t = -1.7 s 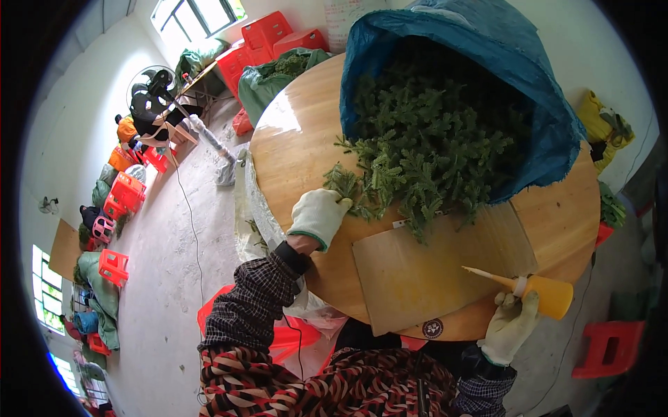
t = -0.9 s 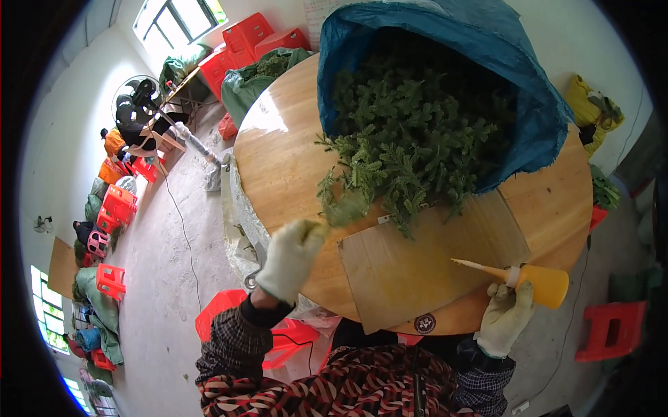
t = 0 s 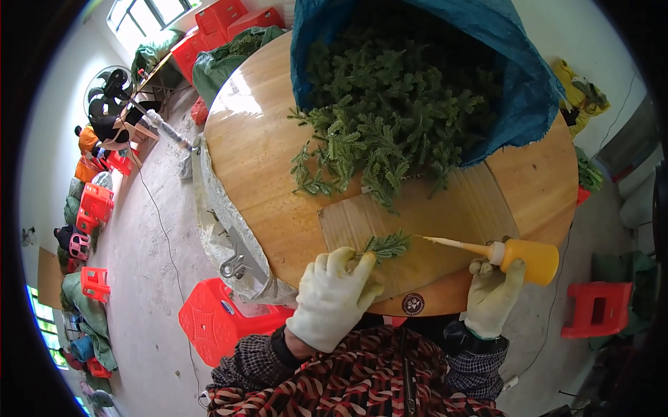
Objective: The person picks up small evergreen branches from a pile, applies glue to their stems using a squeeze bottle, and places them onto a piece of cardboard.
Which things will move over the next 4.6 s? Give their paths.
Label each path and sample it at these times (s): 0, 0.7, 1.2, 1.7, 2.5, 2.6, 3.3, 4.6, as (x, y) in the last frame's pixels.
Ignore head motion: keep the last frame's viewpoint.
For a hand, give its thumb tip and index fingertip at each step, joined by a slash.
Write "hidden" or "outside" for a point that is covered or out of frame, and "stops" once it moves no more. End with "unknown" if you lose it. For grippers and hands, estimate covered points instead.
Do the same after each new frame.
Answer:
yellow squeeze glue bottle: (519, 259) (470, 242) (474, 242) (488, 242) (500, 242) (501, 242) (511, 242) hidden
left hand: (372, 284)/(370, 258) (380, 291)/(374, 261) (381, 293)/(374, 261) (379, 293)/(372, 261) (376, 292)/(371, 261) (377, 292)/(371, 260) (377, 292)/(369, 261) (396, 292)/(392, 256)
right hand: (520, 256)/(510, 246) (460, 245)/(452, 236) (466, 244)/(460, 236) (482, 242)/(473, 236) unknown

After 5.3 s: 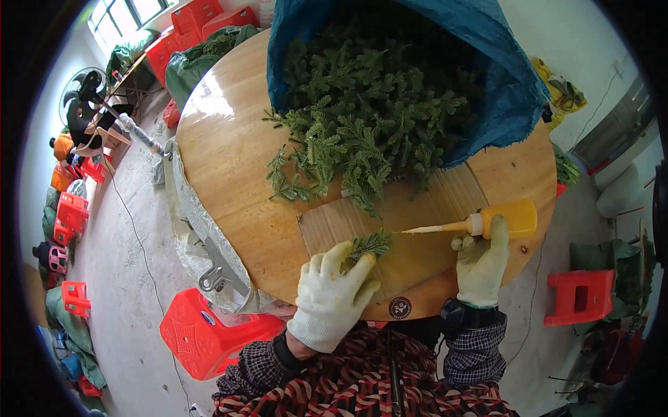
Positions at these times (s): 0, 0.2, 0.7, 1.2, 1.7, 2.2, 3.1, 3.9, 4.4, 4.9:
yellow squeeze glue bottle: (500, 221) (499, 222) (502, 224) (500, 224) (497, 225) (496, 226) (502, 229) (474, 236) (459, 232) (470, 238)
small evergreen sprig: (372, 245) (369, 243) (225, 221) hidden hidden hidden hidden hidden hidden hidden
small evergreen sprig: (278, 167) (278, 167) (278, 167) (278, 167) (281, 163) (285, 159) (367, 246) stops
left hand: (371, 286)/(369, 255) (356, 265)/(355, 244) (219, 251)/(212, 232) (188, 251)/(183, 243) (269, 159)/(282, 149) (276, 168)/(270, 155) (344, 258)/(355, 234) (358, 286)/(360, 257) stops
right hand: (501, 218)/(485, 215) (500, 219)/(485, 216) (505, 219)/(491, 214) (503, 220)/(489, 215) (499, 221)/(483, 218) (499, 221)/(485, 219) (506, 223)/(490, 220) (468, 236)/(455, 232) (450, 233)/(440, 229) unknown

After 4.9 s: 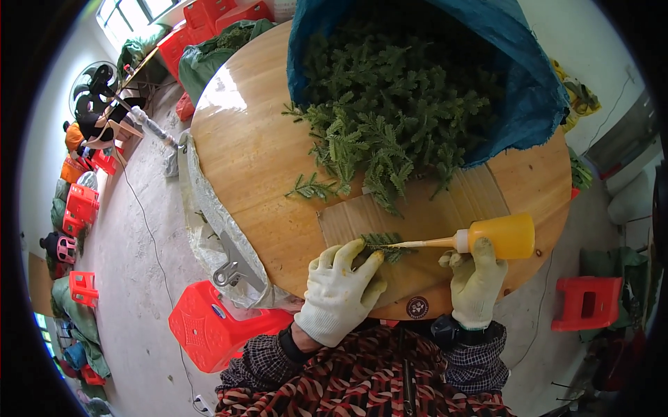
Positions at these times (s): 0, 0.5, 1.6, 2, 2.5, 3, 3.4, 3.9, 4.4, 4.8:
yellow squeeze glue bottle: (489, 240) (498, 245) (513, 253) (518, 251) (521, 250) (520, 250) stops
small evergreen sprig: (384, 246) (381, 247) (381, 246) (381, 246) (235, 210) hidden hidden hidden hidden hidden
small evergreen sprig: (311, 188) (311, 188) (311, 188) (311, 188) (311, 188) (311, 188) (321, 190) (312, 211) (301, 234) (363, 244)
left hand: (377, 285)/(379, 256) (373, 285)/(378, 257) (373, 283)/(375, 257) (366, 266)/(366, 252) (224, 242)/(222, 233) (228, 222)/(224, 214) (313, 197)/(313, 177) (296, 210)/(291, 195) (291, 239)/(289, 222) (353, 259)/(350, 246)

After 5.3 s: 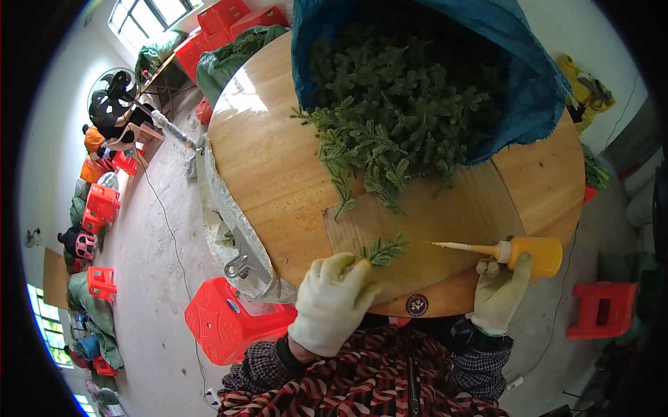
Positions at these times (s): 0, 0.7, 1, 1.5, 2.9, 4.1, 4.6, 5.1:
yellow squeeze glue bottle: (526, 255) (524, 252) (513, 251) (492, 254) (487, 254) (502, 264) (508, 267) (510, 272)
small evergreen sprig: (383, 251) (392, 267) stops
left hand: (373, 284)/(368, 265) (360, 275)/(371, 260) (369, 286)/(380, 265) (389, 310)/(384, 270) (389, 311)/(384, 275) (386, 313)/(386, 281) (392, 308)/(390, 281) (395, 309)/(400, 285)
right hand: (529, 251)/(516, 244) (531, 248)/(514, 240) (517, 251)/(500, 242) (488, 258)/(479, 246) (478, 257)/(474, 247) (494, 265)/(491, 254) (500, 269)/(495, 259) (506, 275)/(499, 262)

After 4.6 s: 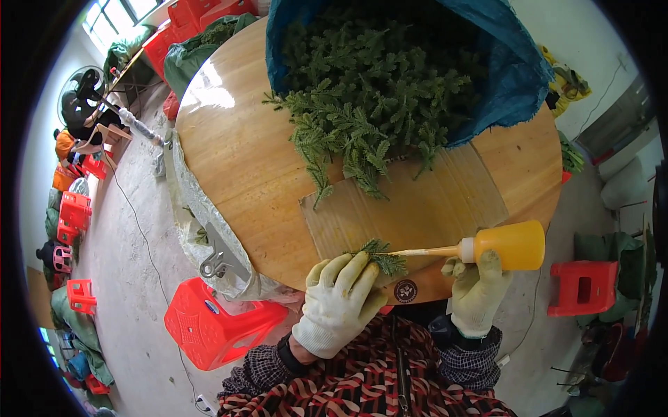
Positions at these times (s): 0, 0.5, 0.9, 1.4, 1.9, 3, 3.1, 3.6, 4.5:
yellow squeeze glue bottle: (497, 247) (500, 252) (497, 256) (507, 262) (520, 259) (508, 239) stops
small evergreen sprig: (322, 187) (322, 187) (322, 187) (322, 187) (322, 187) (322, 187) (322, 187) (318, 186) (361, 252)
right hand: (489, 249)/(483, 239) (496, 254)/(487, 242) (488, 257)/(483, 246) (499, 262)/(493, 252) (522, 257)/(506, 247) (513, 237)/(497, 225) (512, 238)/(497, 224) (511, 240)/(496, 226) (516, 240)/(499, 229)

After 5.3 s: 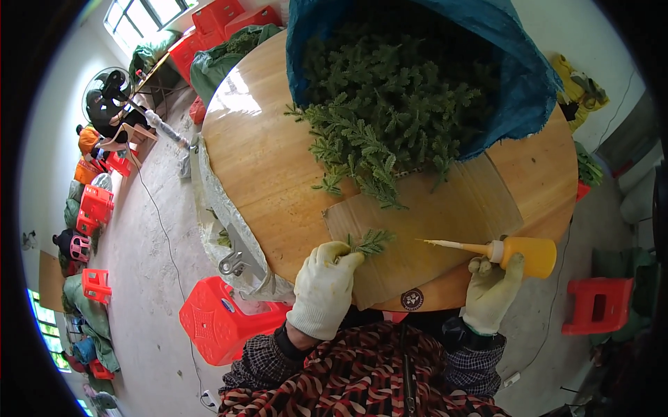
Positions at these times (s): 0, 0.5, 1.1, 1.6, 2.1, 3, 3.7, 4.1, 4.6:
yellow squeeze glue bottle: (519, 255) (519, 255) (519, 256) (520, 255) (519, 252) (465, 225) (470, 225) (477, 225) (486, 228)
small evergreen sprig: (372, 243) (377, 241) (383, 248) stops
left hand: (349, 268)/(357, 252) (363, 269)/(364, 255) (363, 273)/(371, 259) (371, 276)/(379, 250) stops

